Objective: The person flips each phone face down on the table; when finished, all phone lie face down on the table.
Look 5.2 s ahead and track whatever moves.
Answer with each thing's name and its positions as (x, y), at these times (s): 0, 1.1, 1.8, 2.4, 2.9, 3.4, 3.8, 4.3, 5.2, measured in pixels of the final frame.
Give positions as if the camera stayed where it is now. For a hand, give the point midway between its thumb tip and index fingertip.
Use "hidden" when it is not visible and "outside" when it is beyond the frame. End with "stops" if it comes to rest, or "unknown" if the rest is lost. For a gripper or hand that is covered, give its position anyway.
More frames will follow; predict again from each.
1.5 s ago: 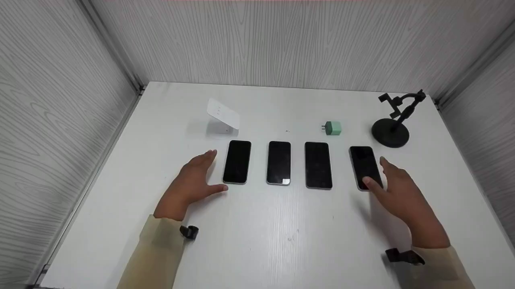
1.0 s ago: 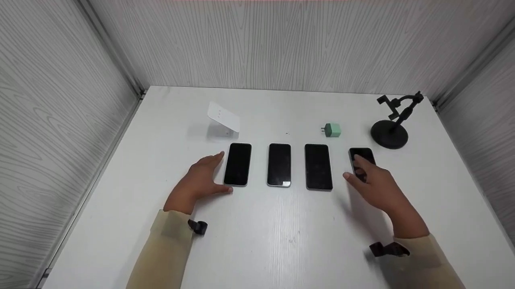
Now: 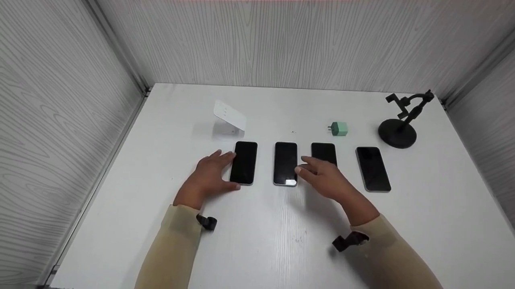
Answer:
left hand: (234, 166) (234, 166) (234, 167) (234, 167) (235, 172) (234, 171) (227, 147) (229, 141) (243, 141)
right hand: (295, 159) (254, 162) (252, 160) (249, 159) (241, 164) (247, 167) (249, 170) (248, 170) (244, 175)

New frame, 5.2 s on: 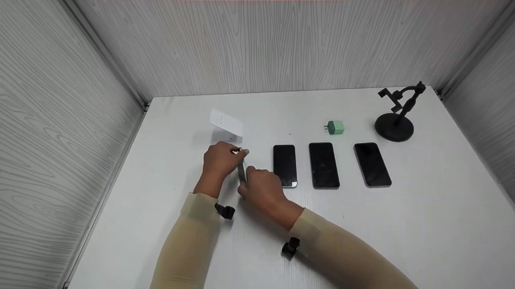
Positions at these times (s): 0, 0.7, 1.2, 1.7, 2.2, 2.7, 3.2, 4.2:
mint green phone: (242, 171) (236, 172) (233, 175) (232, 176) (233, 175) (230, 174) (227, 175) (227, 178)
left hand: (240, 146) (228, 155) (222, 154) (220, 152) (221, 152) (218, 150) (218, 154) (219, 158)
right hand: (243, 180) (233, 183) (233, 183) (237, 183) (240, 190) (237, 187) (233, 184) (232, 186)

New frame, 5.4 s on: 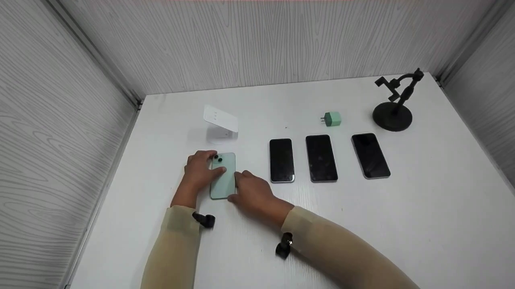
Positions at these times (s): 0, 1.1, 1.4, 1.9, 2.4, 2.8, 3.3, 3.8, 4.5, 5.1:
right hand: (228, 182) (282, 163) (286, 165) (287, 171) (287, 173) (287, 171) (286, 170) (285, 165) stops

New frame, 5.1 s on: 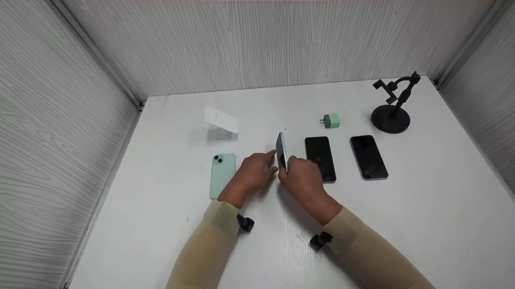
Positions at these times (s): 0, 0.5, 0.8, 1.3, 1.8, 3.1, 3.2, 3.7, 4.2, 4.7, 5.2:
light blue phone: (282, 156) (281, 160) (279, 162) (276, 163) (274, 166) (269, 171) stops
left hand: (273, 154) (278, 138) (276, 139) (266, 143) (261, 147) (255, 154) (255, 155) (255, 158) (255, 161) (257, 165) (257, 166)
right hand: (283, 167) (282, 170) (281, 172) (273, 178) (273, 182) (274, 185) (274, 185) (274, 186) (274, 186) (273, 186) (291, 170)

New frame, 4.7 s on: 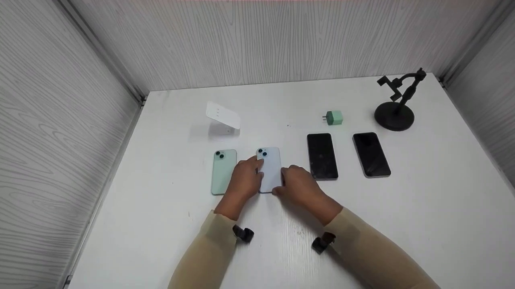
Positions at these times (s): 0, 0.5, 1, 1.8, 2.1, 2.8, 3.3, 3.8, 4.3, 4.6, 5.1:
left hand: (258, 161) (258, 162) (258, 161) (287, 155) (307, 156) unknown
right hand: (275, 183) (292, 167) (328, 168) (327, 161) (327, 162) (325, 163) (327, 158) (330, 161) (335, 171) (334, 172) (329, 172)

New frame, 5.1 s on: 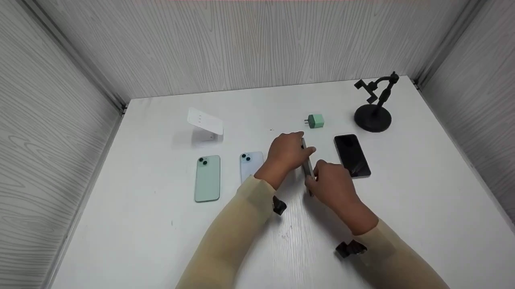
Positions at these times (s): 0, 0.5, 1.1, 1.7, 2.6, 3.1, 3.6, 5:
left hand: (305, 136) (297, 141) (292, 142) (292, 143) (288, 150) (288, 154) (289, 155) (291, 161)
right hand: (311, 175) (304, 178) (301, 185) (312, 187) (312, 185) (311, 185) (311, 184) (322, 173)

